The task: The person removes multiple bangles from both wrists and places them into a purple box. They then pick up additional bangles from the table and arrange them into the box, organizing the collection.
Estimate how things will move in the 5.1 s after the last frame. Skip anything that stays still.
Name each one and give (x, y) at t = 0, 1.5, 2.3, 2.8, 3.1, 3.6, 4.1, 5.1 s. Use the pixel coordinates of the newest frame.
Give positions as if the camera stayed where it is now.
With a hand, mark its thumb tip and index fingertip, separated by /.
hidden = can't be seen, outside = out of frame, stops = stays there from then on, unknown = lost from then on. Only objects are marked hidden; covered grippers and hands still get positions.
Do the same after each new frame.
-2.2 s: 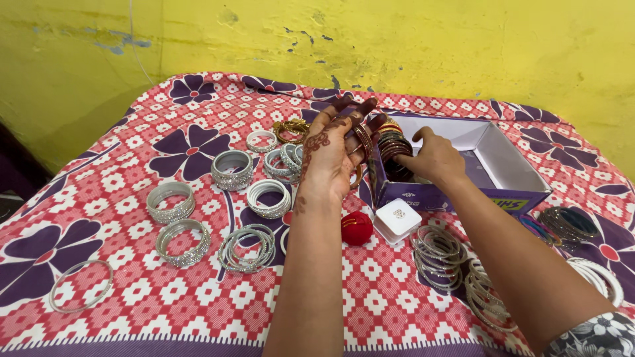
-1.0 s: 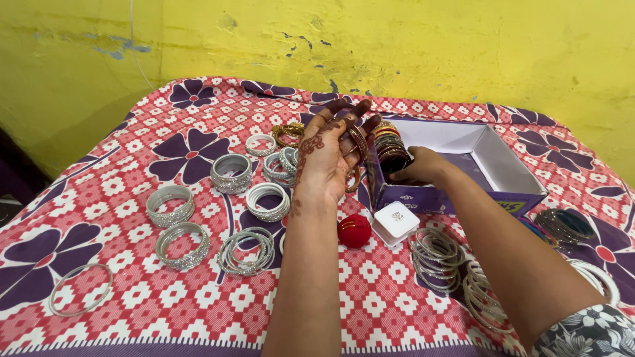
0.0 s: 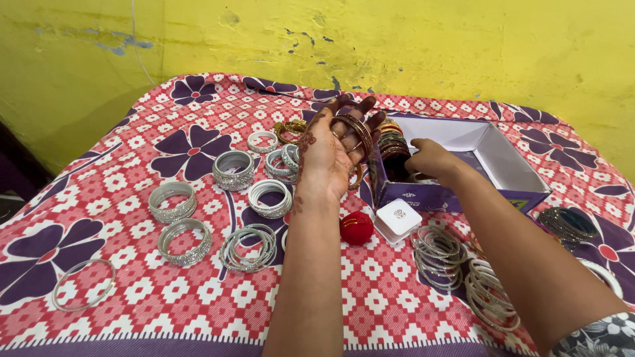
dark red bangle bunch: (355, 136) (404, 165) (397, 165) (397, 163) (397, 161) (396, 165) (398, 164) (399, 169)
left hand: (327, 109)/(346, 102) (365, 112)/(364, 110) (351, 110)/(363, 106) (349, 111)/(356, 104) stops
right hand: (407, 167)/(410, 145) (411, 159)/(409, 149) (407, 163)/(401, 153) (399, 166)/(399, 152) (406, 157)/(412, 132) (411, 137)/(408, 147) (399, 169)/(397, 159) (405, 167)/(407, 159)

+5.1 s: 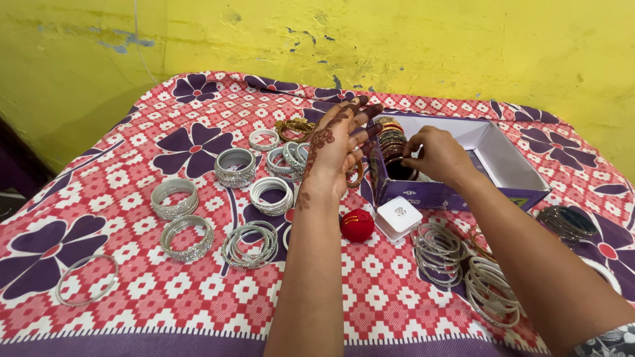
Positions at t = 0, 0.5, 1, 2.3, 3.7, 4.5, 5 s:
off-white thin bangle bunch: (492, 291) (492, 291) (492, 291) (471, 183) (398, 165) (397, 166) (407, 170)
left hand: (347, 108)/(357, 101) (349, 107)/(357, 100) (469, 192)/(460, 172) (410, 164)/(402, 133) (389, 166)/(384, 141) (390, 168)/(384, 141) (396, 176)/(389, 148)
right hand: (405, 164)/(407, 156) (409, 158)/(413, 145) (456, 223)/(453, 202) (477, 186)/(457, 144) (397, 176)/(391, 144) (400, 170)/(398, 150) (430, 241)/(416, 214)

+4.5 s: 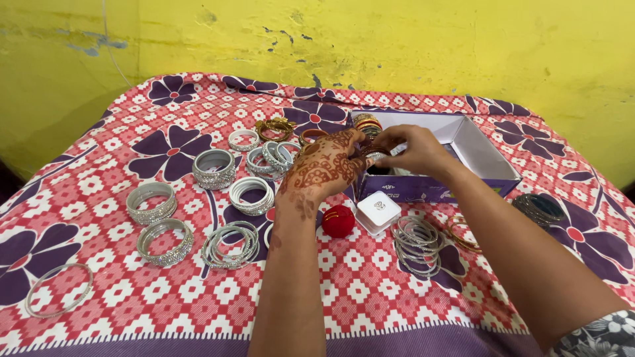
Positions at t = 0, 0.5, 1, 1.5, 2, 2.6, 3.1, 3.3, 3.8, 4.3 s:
silver thin bangle bunch: (419, 244) (419, 244) (416, 251) (414, 253) (441, 246) (423, 149) (412, 130) (410, 130) (395, 123) (396, 126)
left hand: (368, 161)/(362, 136) (374, 169)/(367, 143) (378, 172)/(370, 146) (377, 174)/(370, 148) (377, 174)/(369, 147) (374, 172)/(370, 148) (394, 164)/(381, 141) (408, 178)/(387, 142) (403, 178)/(382, 149) (399, 179)/(383, 153)
right hand: (379, 164)/(377, 144) (409, 231)/(396, 205) (427, 280)/(390, 229) (429, 273)/(392, 234) (441, 255)/(408, 206) (429, 139)/(426, 116) (446, 105)/(433, 113) (444, 105)/(428, 115) (432, 107)/(416, 116) (429, 107)/(416, 120)

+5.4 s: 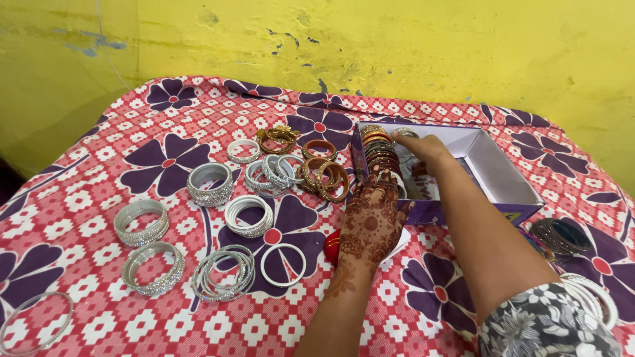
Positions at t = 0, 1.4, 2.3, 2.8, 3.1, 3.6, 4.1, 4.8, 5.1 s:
silver thin bangle bunch: (405, 139) (403, 140) (402, 142) (402, 144) (407, 158) stops
left hand: (409, 205)/(392, 177) (408, 204)/(393, 178) (407, 205)/(393, 179) (405, 206)/(391, 179) (405, 206)/(391, 176) (390, 197)/(384, 174) (322, 233)/(305, 205) (235, 259)/(237, 241) (224, 260)/(223, 244)
right hand: (395, 137)/(412, 152) (395, 136)/(403, 147) (397, 134)/(414, 153) (405, 122)/(415, 143) (407, 125)/(418, 118) (389, 186)/(386, 167) (358, 217)/(357, 195) (299, 307)/(294, 289) (304, 307)/(304, 297)

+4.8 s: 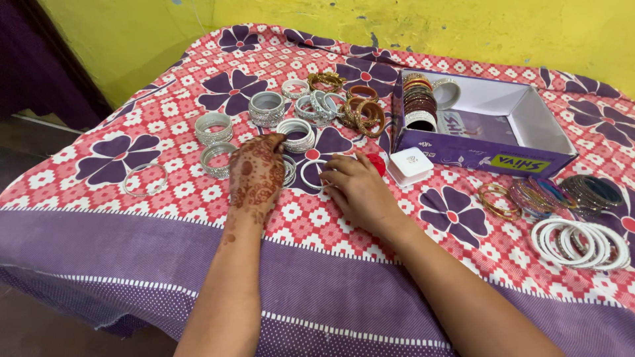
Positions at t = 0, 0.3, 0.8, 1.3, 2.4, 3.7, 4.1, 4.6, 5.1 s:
single white bangle: (316, 175) (321, 178) (334, 146) (329, 155) (337, 152) (336, 170) stops
gold and brown studded bangle: (361, 113) (361, 113) (361, 113) (361, 113) (361, 113) (361, 113) (368, 118) (364, 113) (384, 123)
gold studded bangle: (353, 114) (353, 114) (353, 114) (353, 114) (353, 114) hidden hidden (360, 120) (365, 123)
left hand: (280, 145)/(283, 134) (272, 147)/(272, 137) (287, 144)/(289, 136) (337, 159)/(343, 149) (323, 150)/(328, 151) (349, 133)/(359, 117) (365, 116)/(368, 105) (348, 132)/(355, 117) (383, 141)/(379, 131)
right hand: (325, 190)/(323, 177) (329, 194)/(330, 187) (344, 159)/(340, 157) (346, 164)/(348, 145) (349, 168)/(357, 134) (416, 151)/(404, 145) (421, 152)/(408, 147) (419, 148)/(410, 137) (361, 164)/(403, 103)

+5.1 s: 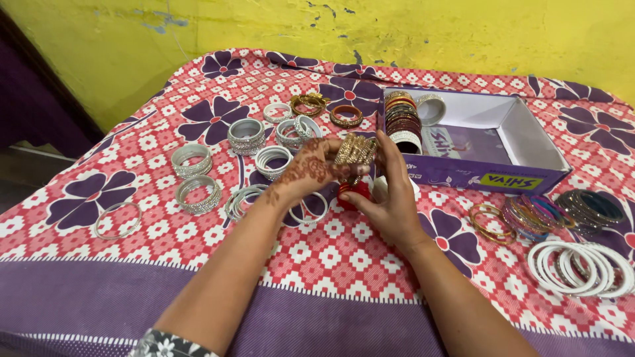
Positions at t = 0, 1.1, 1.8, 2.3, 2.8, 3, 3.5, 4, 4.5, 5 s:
gold and brown studded bangle: (365, 152) (443, 202) hidden hidden hidden (434, 211) (434, 211) (434, 211) (434, 211) hidden
gold and brown studded bangle: (356, 151) (353, 176) (365, 190) (392, 212) (388, 252) stops
gold studded bangle: (346, 151) (345, 165) (357, 191) (349, 186) (347, 177) (349, 174) (348, 183) (336, 201) (294, 244) (289, 238)
left hand: (364, 170)/(362, 159) (355, 170)/(364, 167) (331, 156)/(374, 166) (357, 174)/(364, 178) (338, 165)/(353, 158) (321, 158)/(350, 159) (355, 175)/(379, 155) (369, 178)/(397, 152) (381, 175)/(383, 157) (362, 172)/(365, 157)
right hand: (342, 196)/(381, 133) (435, 232)/(434, 185) (378, 220)/(371, 146) (392, 241)/(384, 186) (396, 277)/(379, 220) (398, 203)/(405, 186) (368, 199)/(358, 176) (367, 223)/(356, 197) (337, 253)/(311, 236) (386, 187)/(381, 179)

